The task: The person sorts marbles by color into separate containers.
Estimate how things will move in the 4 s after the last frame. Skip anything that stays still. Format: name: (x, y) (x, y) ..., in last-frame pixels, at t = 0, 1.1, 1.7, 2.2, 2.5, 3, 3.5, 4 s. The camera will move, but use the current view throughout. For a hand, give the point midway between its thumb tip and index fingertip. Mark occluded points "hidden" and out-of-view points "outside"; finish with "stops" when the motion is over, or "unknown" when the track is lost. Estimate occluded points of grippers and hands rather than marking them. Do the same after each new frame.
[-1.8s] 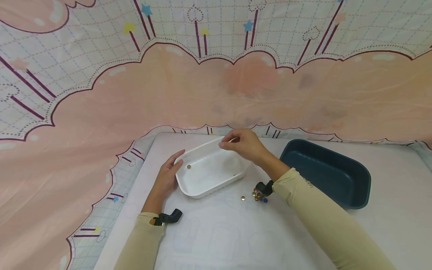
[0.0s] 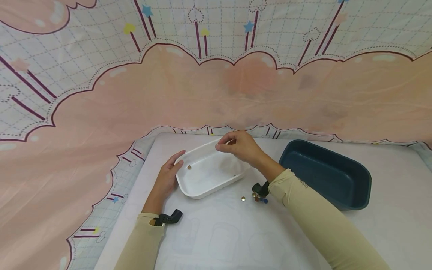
gold marble: (217, 149) (196, 192) stops
right hand: (213, 147) (217, 149) (225, 158) (232, 168) (235, 174) (238, 183) (238, 190) (238, 195)

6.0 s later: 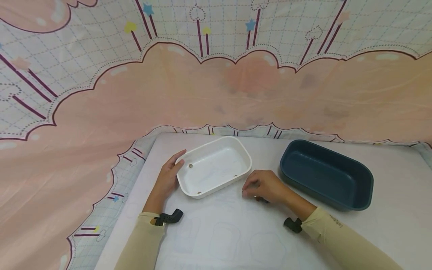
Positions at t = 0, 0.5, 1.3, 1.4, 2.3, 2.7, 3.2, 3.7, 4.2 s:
gold marble: (244, 194) (245, 184) (244, 175) (243, 173) (235, 160) (233, 153) (229, 150) (226, 148) (224, 148)
right hand: (238, 192) (240, 184) (239, 173) (238, 172) (231, 159) (228, 152) (225, 149) (222, 146) (221, 147)

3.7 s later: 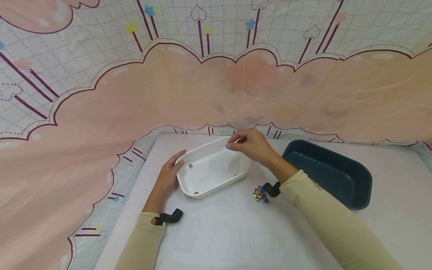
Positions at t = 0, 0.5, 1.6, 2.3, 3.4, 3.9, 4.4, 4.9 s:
gold marble: (227, 146) (226, 146) (232, 141) (210, 185) stops
right hand: (223, 146) (221, 146) (222, 146) (228, 150) (245, 175) (249, 186) (253, 190) (253, 190)

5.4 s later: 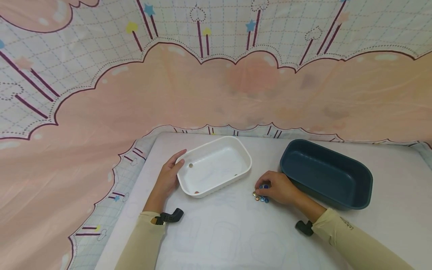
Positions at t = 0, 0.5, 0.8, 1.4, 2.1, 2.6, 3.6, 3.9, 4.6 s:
gold marble: (257, 189) (257, 189) (256, 187) (256, 184) (255, 181) (250, 178) (238, 156) (234, 151) (232, 140)
right hand: (251, 190) (252, 189) (252, 188) (251, 184) (250, 181) (244, 178) (233, 156) (230, 150) (227, 141)

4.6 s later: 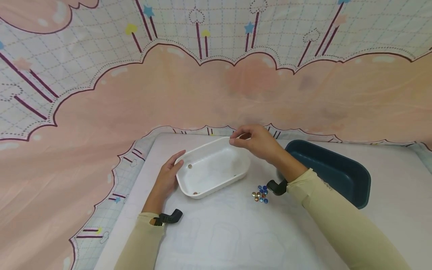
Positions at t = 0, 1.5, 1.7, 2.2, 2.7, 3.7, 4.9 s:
gold marble: (231, 141) (226, 141) (225, 141) (228, 152) stops
right hand: (226, 141) (220, 140) (220, 140) (221, 141) (228, 147) (241, 172) (249, 191)

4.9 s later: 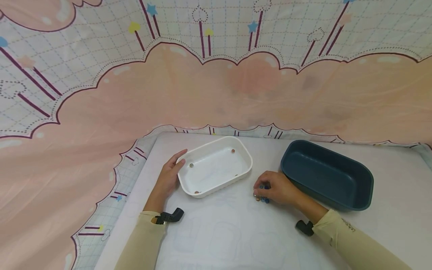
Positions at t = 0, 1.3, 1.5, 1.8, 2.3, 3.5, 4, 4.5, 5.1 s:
gold marble: (255, 194) (255, 194) (255, 194) (255, 194) (254, 191) (252, 182) (252, 176) (250, 173) (243, 169)
right hand: (250, 191) (250, 194) (250, 194) (250, 194) (250, 191) (248, 182) (247, 176) (244, 173) (239, 169)

